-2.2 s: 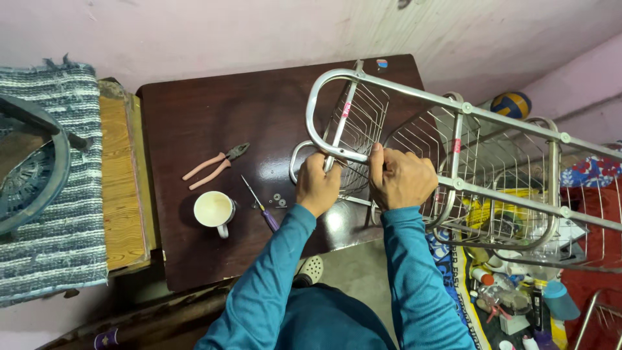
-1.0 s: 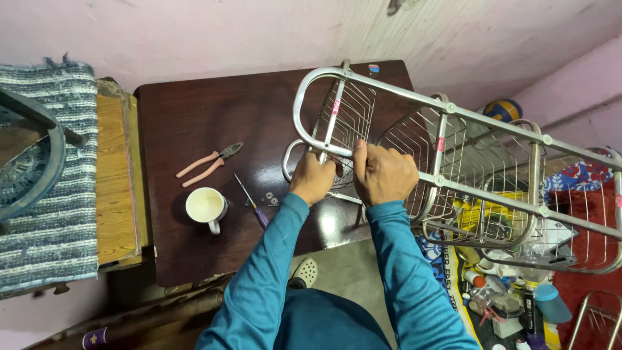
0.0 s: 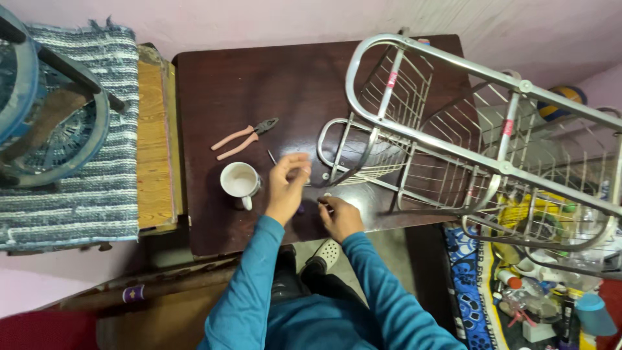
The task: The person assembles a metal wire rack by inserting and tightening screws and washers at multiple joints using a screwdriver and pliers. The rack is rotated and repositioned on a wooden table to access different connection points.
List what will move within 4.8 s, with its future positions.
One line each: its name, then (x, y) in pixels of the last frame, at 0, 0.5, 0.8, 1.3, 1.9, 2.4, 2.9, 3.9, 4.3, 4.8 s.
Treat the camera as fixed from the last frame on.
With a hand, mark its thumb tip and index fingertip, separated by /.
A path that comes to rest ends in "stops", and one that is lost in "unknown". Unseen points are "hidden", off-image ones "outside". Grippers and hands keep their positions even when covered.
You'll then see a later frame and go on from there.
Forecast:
small metal screw: hidden hidden hidden (400, 123) (379, 117) hidden hidden hidden hidden hidden
left hand: (308, 168)/(308, 156) (291, 183)/(294, 172) (297, 163)/(299, 160) (363, 134)/(366, 126) (367, 134)/(377, 130) (374, 139)/(378, 117) (369, 128)/(371, 114) (382, 127)/(380, 119) (377, 123)/(375, 114) (367, 133)/(379, 121)
right hand: (321, 206)/(322, 198) (310, 187)/(312, 182) (314, 189)/(317, 188) (409, 133)/(416, 133) (383, 111)/(387, 100) (374, 111)/(381, 86) (378, 104)/(389, 113) (376, 102)/(394, 107) (371, 95)/(384, 105) (377, 103)/(389, 115)

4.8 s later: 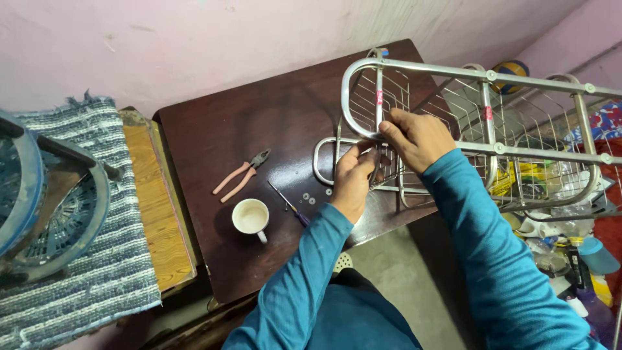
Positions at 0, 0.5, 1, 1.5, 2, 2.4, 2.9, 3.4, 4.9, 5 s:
metal wire rack: (484, 138) (483, 136) (483, 137) (484, 136) (483, 136) (487, 136) (487, 136) (490, 132) (491, 126) (491, 126)
left hand: (374, 152)/(381, 139) (381, 155)/(387, 142) (377, 152)/(388, 152) (375, 149)/(380, 136) (371, 147)/(372, 138) (374, 144)/(374, 139) (359, 127)/(374, 140) (361, 115)/(374, 124) stops
right hand: (382, 124)/(392, 132) (379, 122)/(388, 128) (371, 126)/(390, 132) (391, 125)/(401, 128) (391, 138)/(387, 132) (387, 149)/(391, 133) (372, 146)/(389, 100) (390, 112)/(384, 100) (366, 113)/(402, 121) (369, 111)/(403, 119)

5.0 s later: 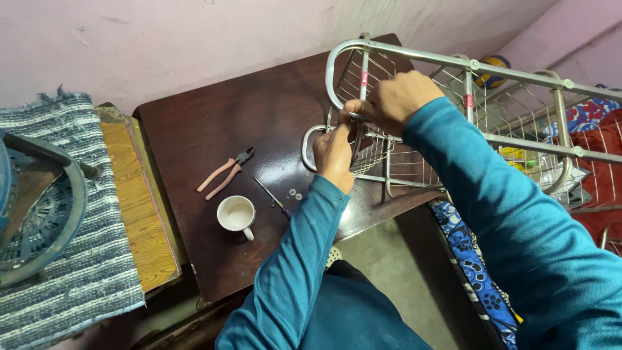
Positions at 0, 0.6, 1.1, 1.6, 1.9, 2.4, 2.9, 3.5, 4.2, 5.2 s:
metal wire rack: (476, 122) (475, 125) (474, 123) (474, 121) (472, 120) (476, 119) (472, 123) (472, 127) (473, 126) (490, 130)
left hand: (344, 111)/(360, 124) (345, 113)/(361, 122) (367, 135)/(367, 121) (366, 134)/(369, 120) (362, 132)/(364, 116) (364, 134)/(369, 119) (363, 133)/(367, 121) (362, 139)/(363, 131) (354, 113)/(367, 135) (361, 124)/(368, 133)
right hand: (354, 108)/(389, 115) (356, 114)/(378, 106) (369, 115)/(371, 105) (366, 110)/(376, 105) (349, 110)/(379, 115) (373, 105)/(373, 99) (373, 102)/(386, 110) (372, 118)/(382, 122) (368, 118)/(381, 125) (374, 126)/(376, 116)

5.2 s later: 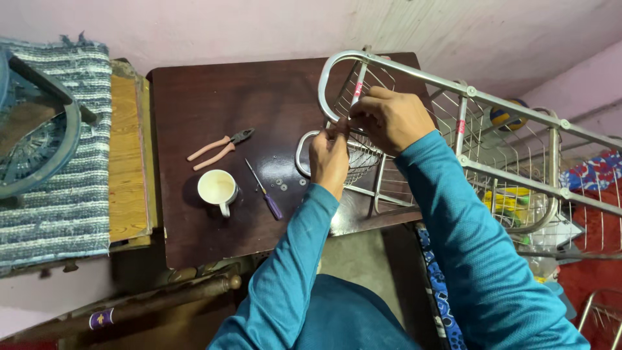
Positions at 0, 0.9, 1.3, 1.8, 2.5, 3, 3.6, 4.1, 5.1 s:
metal wire rack: (465, 148) (467, 148) (467, 150) (467, 154) (510, 159) (505, 190) (560, 171) (530, 134) outside
small metal screw: (349, 118) (350, 118) (351, 121) (353, 124) (506, 127) outside outside outside hidden
left hand: (344, 121)/(351, 132) (342, 119)/(346, 132) (340, 122)/(352, 131) (343, 122)/(351, 140) (403, 132)/(417, 128) (581, 186)/outside outside outside unknown
right hand: (354, 123)/(357, 114) (356, 119)/(356, 110) (342, 120)/(369, 126) (358, 127)/(360, 117) (434, 113)/(446, 126) outside outside outside outside

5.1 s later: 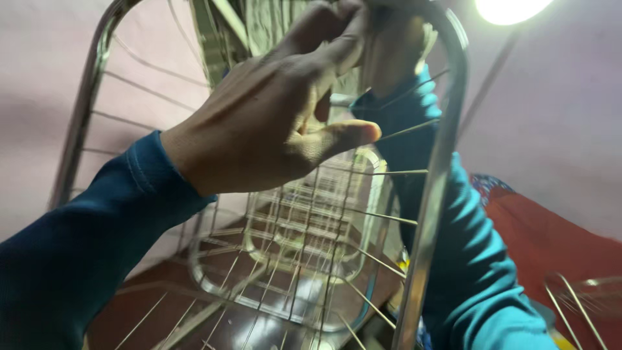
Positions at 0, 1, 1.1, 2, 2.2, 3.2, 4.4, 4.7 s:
metal wire rack: (292, 219) (270, 129) (272, 129) (297, 141) (299, 145) (296, 140) (292, 145) (284, 149)
left hand: (374, 144)/(370, 2) (325, 11)/outside (327, 10)/outside (321, 25)/outside (322, 32)/(318, 18) (332, 46)/(324, 18) (320, 47)/(311, 37) (276, 5)/outside
right hand: (391, 16)/(379, 27) (342, 8)/(335, 34) (345, 9)/(337, 37) (341, 22)/(331, 19) (340, 32)/(333, 27) (347, 27)/(335, 19) (352, 22)/(336, 20) (354, 22)/(337, 20)

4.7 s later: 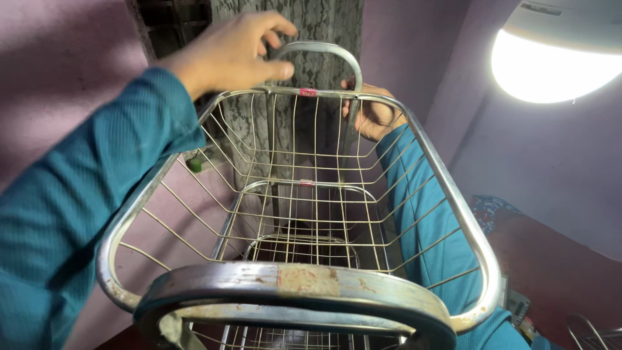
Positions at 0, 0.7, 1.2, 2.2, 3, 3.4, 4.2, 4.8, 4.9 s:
metal wire rack: (303, 219) (293, 216) (298, 205) (315, 198) (312, 268) (331, 305) (428, 308) (413, 306) (415, 308)
left hand: (290, 77)/(289, 34) (267, 79)/(243, 28) (325, 95)/(344, 64) (323, 87)/(330, 55) (260, 86)/(273, 82) (280, 275)/(296, 235) (367, 250)/(358, 209) (349, 215)/(356, 187) (372, 247)/(374, 194)
right hand: (383, 75)/(362, 72) (378, 64)/(360, 77) (348, 82)/(363, 90) (378, 64)/(381, 79) (394, 336)/(374, 272) (388, 308)/(402, 255) (415, 265)/(408, 248) (405, 248)/(404, 240) (407, 240)/(406, 231)

